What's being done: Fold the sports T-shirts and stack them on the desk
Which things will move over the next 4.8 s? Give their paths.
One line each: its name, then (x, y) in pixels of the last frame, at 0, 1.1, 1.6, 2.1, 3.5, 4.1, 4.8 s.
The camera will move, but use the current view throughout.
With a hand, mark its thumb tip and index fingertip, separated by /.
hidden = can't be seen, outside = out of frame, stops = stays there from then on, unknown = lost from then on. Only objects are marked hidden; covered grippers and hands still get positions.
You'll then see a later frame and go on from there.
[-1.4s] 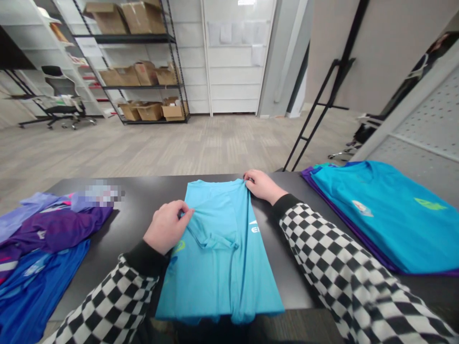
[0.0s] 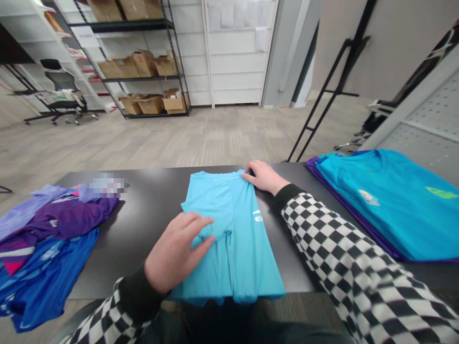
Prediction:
light blue T-shirt: (224, 236) (222, 231) (223, 235) (222, 235) (214, 248) (221, 245) (224, 262)
left hand: (213, 239)/(217, 230) (242, 315)/(237, 302) (227, 321)/(225, 332) (228, 315)/(230, 312) (184, 315)/(180, 297) (194, 299)/(188, 281) outside/(205, 343)
right hand: (243, 175)/(247, 174) (243, 172)/(247, 174) (241, 173)/(247, 172) (242, 173)/(247, 173) (311, 243)/(300, 254) (251, 311)/(253, 300) outside

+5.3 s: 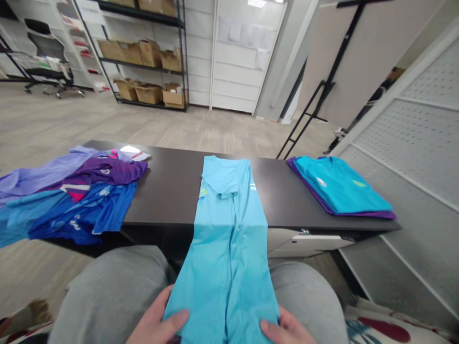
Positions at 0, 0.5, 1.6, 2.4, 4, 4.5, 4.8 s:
light blue T-shirt: (229, 244) (231, 202) (229, 188) (230, 192) (246, 225) (230, 210) (231, 203)
left hand: (187, 304)/(187, 286) (212, 199)/(208, 199) (204, 149)/(201, 143) (221, 166)/(222, 155) (183, 206)/(192, 205) (210, 169)/(210, 172) (211, 159)/(210, 159)
right hand: (263, 325)/(253, 319) (273, 196)/(270, 193) (253, 155)/(258, 149) (242, 164)/(239, 158) (301, 219)/(295, 214) (251, 172)/(248, 176) (248, 164)/(247, 164)

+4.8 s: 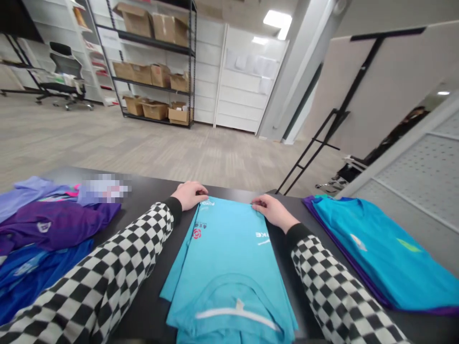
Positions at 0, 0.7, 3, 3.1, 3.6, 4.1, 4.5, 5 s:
light blue T-shirt: (229, 263) (226, 244) hidden hidden outside (444, 262) (444, 266) (384, 242)
left hand: (207, 196)/(206, 194) (190, 179)/(195, 175) outside/(392, 229) outside/(405, 199) (408, 273)/(394, 273) (392, 303)/(387, 300) (405, 325)/(406, 326) (411, 336)/(399, 323)
right hand: (253, 205)/(252, 203) (245, 204)/(244, 197) outside outside outside outside/(451, 296) (451, 272)/(433, 257) (368, 206)/(367, 209)

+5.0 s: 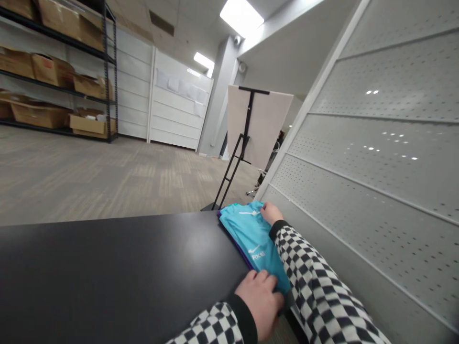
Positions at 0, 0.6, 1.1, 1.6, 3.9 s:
light blue T-shirt: (252, 239) (259, 239) (262, 238) (265, 242) (265, 242)
left hand: (281, 314)/(276, 305) (278, 296)/(275, 293) (260, 338)/outside unknown
right hand: (263, 207)/(263, 209) (272, 200)/(272, 199) (259, 234)/(266, 226) (207, 241)/(208, 228) (181, 220)/(183, 218)

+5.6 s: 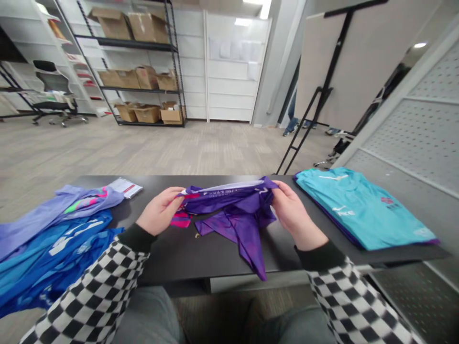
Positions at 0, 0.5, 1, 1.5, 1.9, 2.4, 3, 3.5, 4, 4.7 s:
purple T-shirt with pink striped sleeve: (229, 212) (232, 233) (235, 254) (229, 235) (224, 233) (226, 233) (223, 234) (223, 232) (231, 230) (232, 233)

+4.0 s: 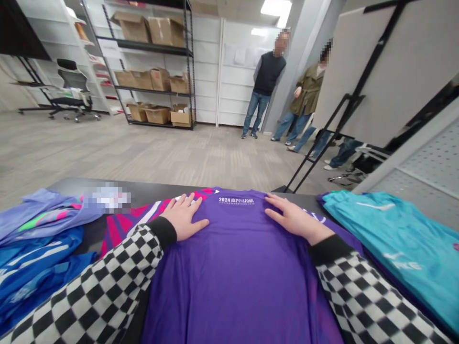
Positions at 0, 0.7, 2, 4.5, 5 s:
purple T-shirt with pink striped sleeve: (237, 268) (238, 271) (236, 273) (232, 284) (236, 286)
left hand: (208, 221)/(201, 199) (230, 208)/(222, 190) (122, 251)/(127, 239) (138, 313)/(146, 305) (136, 317)/(144, 305)
right hand: (266, 211)/(262, 199) (271, 215)/(265, 202) (269, 216)/(265, 204) (333, 339)/outside outside

